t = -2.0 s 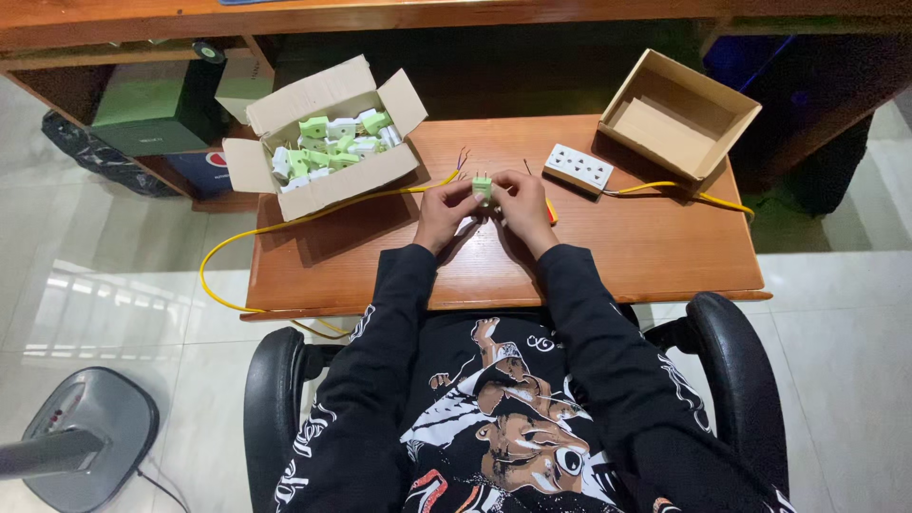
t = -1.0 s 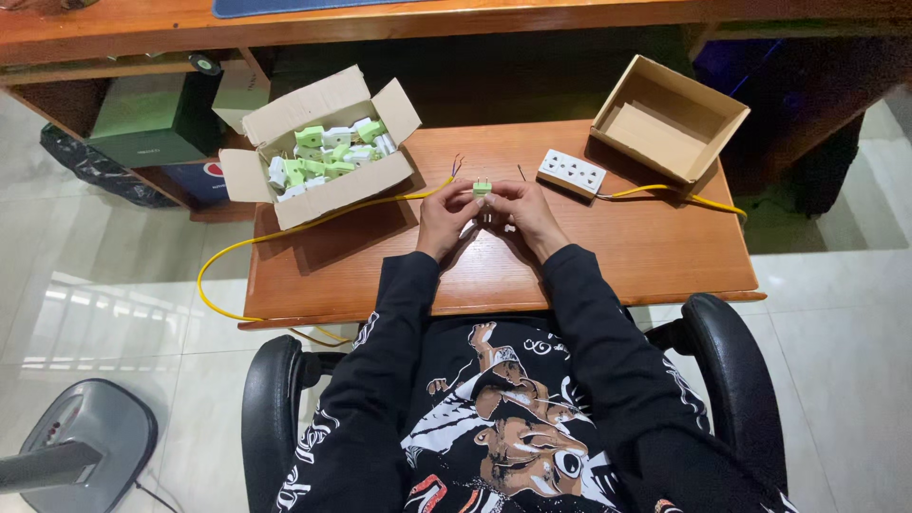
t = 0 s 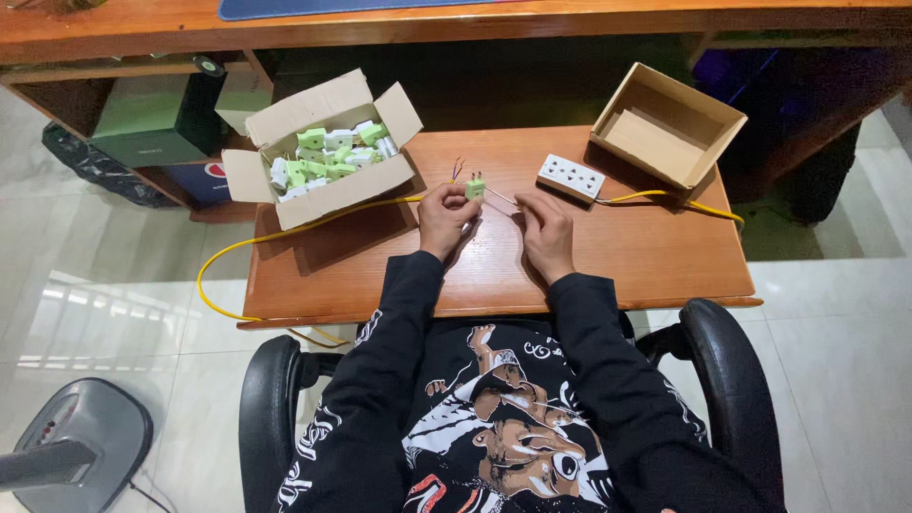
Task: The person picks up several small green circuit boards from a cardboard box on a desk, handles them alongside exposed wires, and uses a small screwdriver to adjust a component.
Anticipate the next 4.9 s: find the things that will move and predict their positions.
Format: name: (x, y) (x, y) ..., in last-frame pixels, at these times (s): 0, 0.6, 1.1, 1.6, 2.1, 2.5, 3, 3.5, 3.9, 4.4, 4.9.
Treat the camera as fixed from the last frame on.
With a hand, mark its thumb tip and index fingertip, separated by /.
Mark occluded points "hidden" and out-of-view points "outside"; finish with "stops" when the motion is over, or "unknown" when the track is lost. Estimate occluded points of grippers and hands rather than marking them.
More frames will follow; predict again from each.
right hand: (527, 206)/(513, 195) (526, 204)/(513, 198) (537, 198)/(530, 185) (526, 203)/(527, 195) (520, 202)/(536, 207) (513, 206)/(535, 198) (524, 199)/(533, 208) (519, 202)/(536, 209) (523, 201)/(533, 203) (529, 200)/(535, 200) (522, 201)/(537, 195)

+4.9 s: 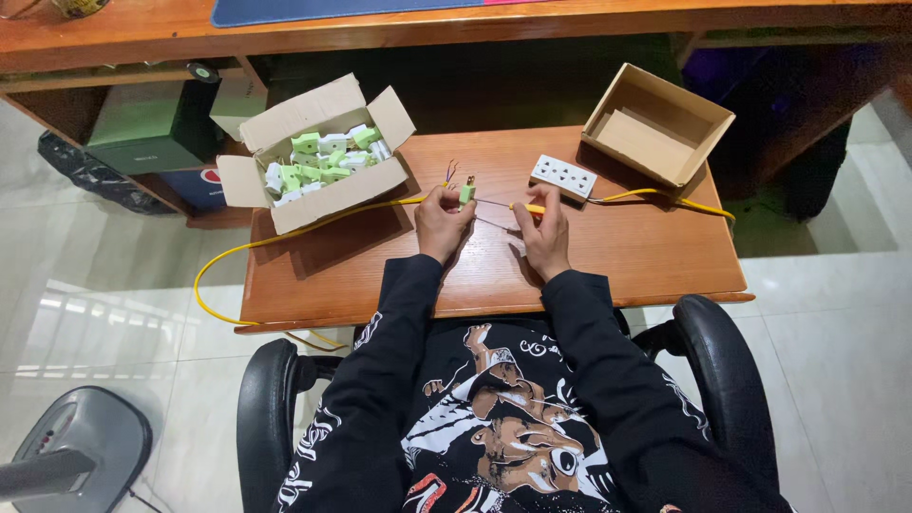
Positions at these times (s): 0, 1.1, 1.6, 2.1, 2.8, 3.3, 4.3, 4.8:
green two-pin plug: (466, 192) (464, 192) (464, 191) (461, 189) (482, 198) (632, 125) (622, 139) (617, 146)
red and yellow screwdriver: (514, 207) (512, 205) (513, 205) (521, 203) (498, 203) stops
left hand: (473, 204)/(460, 195) (472, 203)/(458, 196) (472, 204)/(458, 195) (470, 200)/(455, 190) (483, 206)/(475, 188) (485, 207)/(483, 191) (462, 208)/(463, 194) (364, 129)/(364, 118)
right hand: (514, 201)/(528, 195) (510, 205)/(527, 203) (515, 200)/(530, 204) (522, 199)/(529, 195) (486, 213)/(487, 195) (645, 126)/(646, 123) (580, 129)/(581, 122) (491, 218)/(493, 199)

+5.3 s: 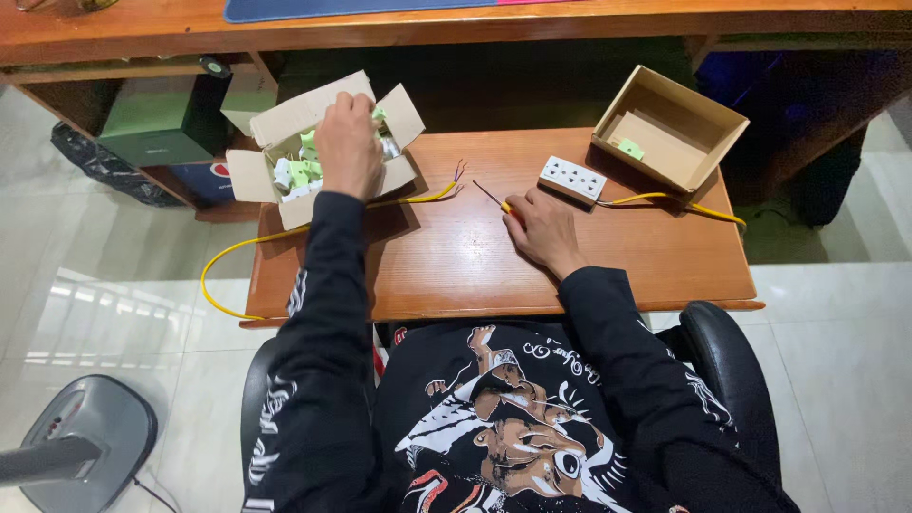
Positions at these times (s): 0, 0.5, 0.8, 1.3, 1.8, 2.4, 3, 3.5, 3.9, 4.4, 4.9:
red and yellow screwdriver: (504, 205) (512, 199) (518, 200) (520, 203) (531, 196) (517, 212) (516, 214) (518, 216) (520, 213) stops
green two-pin plug: (376, 118) (473, 203) (470, 195) (459, 190) (465, 186) (469, 188) (474, 184) (472, 189) (479, 192) stops
left hand: (373, 124)/(369, 112) (472, 213)/(480, 185) (475, 203)/(467, 187) (462, 193)/(466, 170) (469, 189)/(465, 172) (476, 196)/(472, 173) (474, 198)/(465, 170) (481, 204)/(474, 183) (486, 204)/(477, 191) (490, 209)/(481, 201) (488, 207)/(477, 199)
right hand: (503, 216)/(505, 201) (516, 200)/(518, 199) (520, 199)/(525, 187) (535, 199)/(526, 184) (531, 197)/(531, 197) (518, 215)/(516, 215) (519, 215)/(516, 213) (517, 217)/(516, 214) (517, 215)/(517, 211) (539, 205)/(539, 204) (527, 212)/(529, 211)

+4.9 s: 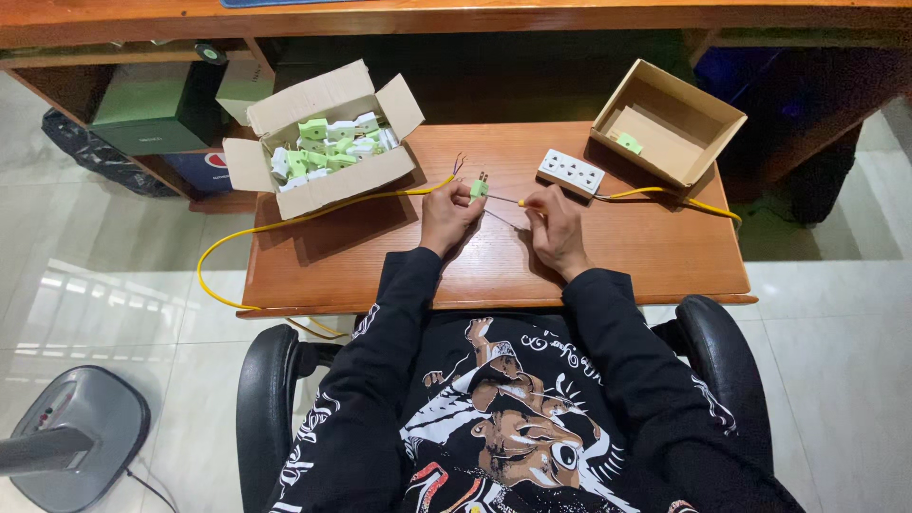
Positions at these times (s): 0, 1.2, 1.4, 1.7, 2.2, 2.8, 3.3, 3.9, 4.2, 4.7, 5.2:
right hand: (525, 205)/(526, 204) (526, 202)/(528, 204) (540, 199)/(535, 197) (529, 205)/(525, 203) (524, 210)/(521, 203) (522, 213)/(528, 190) (532, 201)/(535, 194) (528, 204)/(524, 192) (526, 208)/(535, 177) (525, 211)/(530, 179) (521, 204)/(517, 192)

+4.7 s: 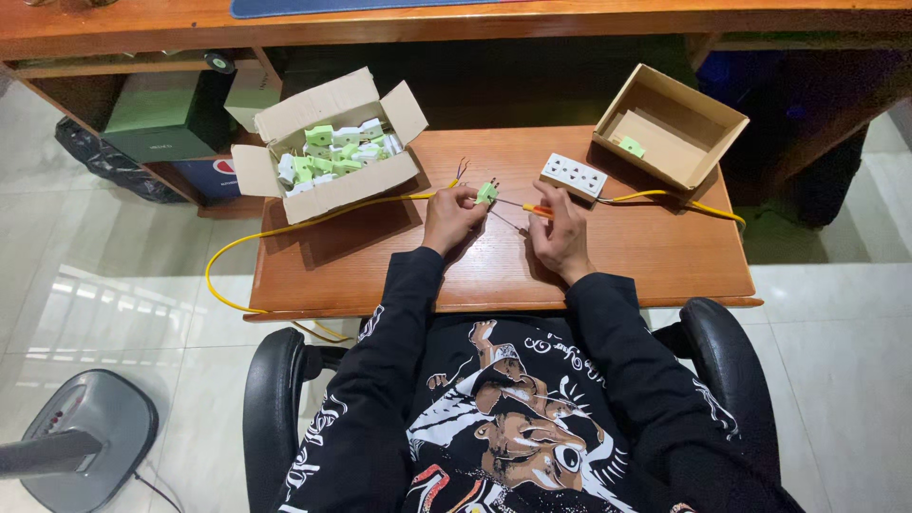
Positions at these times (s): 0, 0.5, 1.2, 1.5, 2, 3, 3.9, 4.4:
red and yellow screwdriver: (527, 207) (526, 209) (520, 196) (513, 184) stops
green two-pin plug: (486, 192) (487, 192) (488, 193) (490, 198) (487, 200) (482, 191) (466, 181) (466, 180)
green plug casing half: hidden hidden hidden hidden hidden (496, 191) (484, 212) (490, 197)
left hand: (489, 208)/(483, 197) (489, 206)/(482, 196) (490, 206)/(486, 194) (489, 208)/(485, 197) (488, 212)/(486, 191) (479, 200)/(474, 181) (465, 189)/(456, 174) (468, 190)/(457, 174)
right hand: (528, 213)/(533, 182) (524, 207)/(520, 195) (518, 210)/(517, 205) (507, 209)/(509, 188) (491, 208)/(491, 190) (499, 197)/(502, 180) (498, 207)/(498, 207) (474, 229)/(474, 219)

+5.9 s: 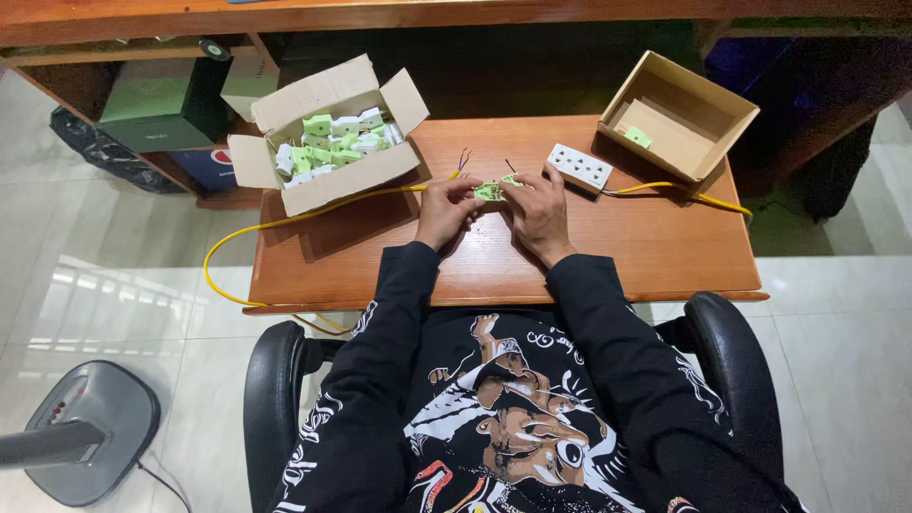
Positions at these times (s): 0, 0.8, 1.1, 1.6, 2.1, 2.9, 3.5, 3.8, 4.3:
red and yellow screwdriver: (512, 168) (512, 168) (512, 168) (530, 192) (528, 217) (533, 216) (536, 218) (544, 213) (530, 210)
left hand: (485, 201)/(482, 181) (494, 208)/(503, 203) (485, 199)/(487, 191) (479, 192)/(477, 182) stops
right hand: (503, 192)/(499, 183) (505, 207)/(489, 204) (502, 201)/(494, 194) (529, 195)/(524, 183) (525, 202)/(504, 190) (531, 199)/(512, 189) (524, 193)/(516, 184) (542, 183)/(529, 172) (532, 186)/(522, 172)

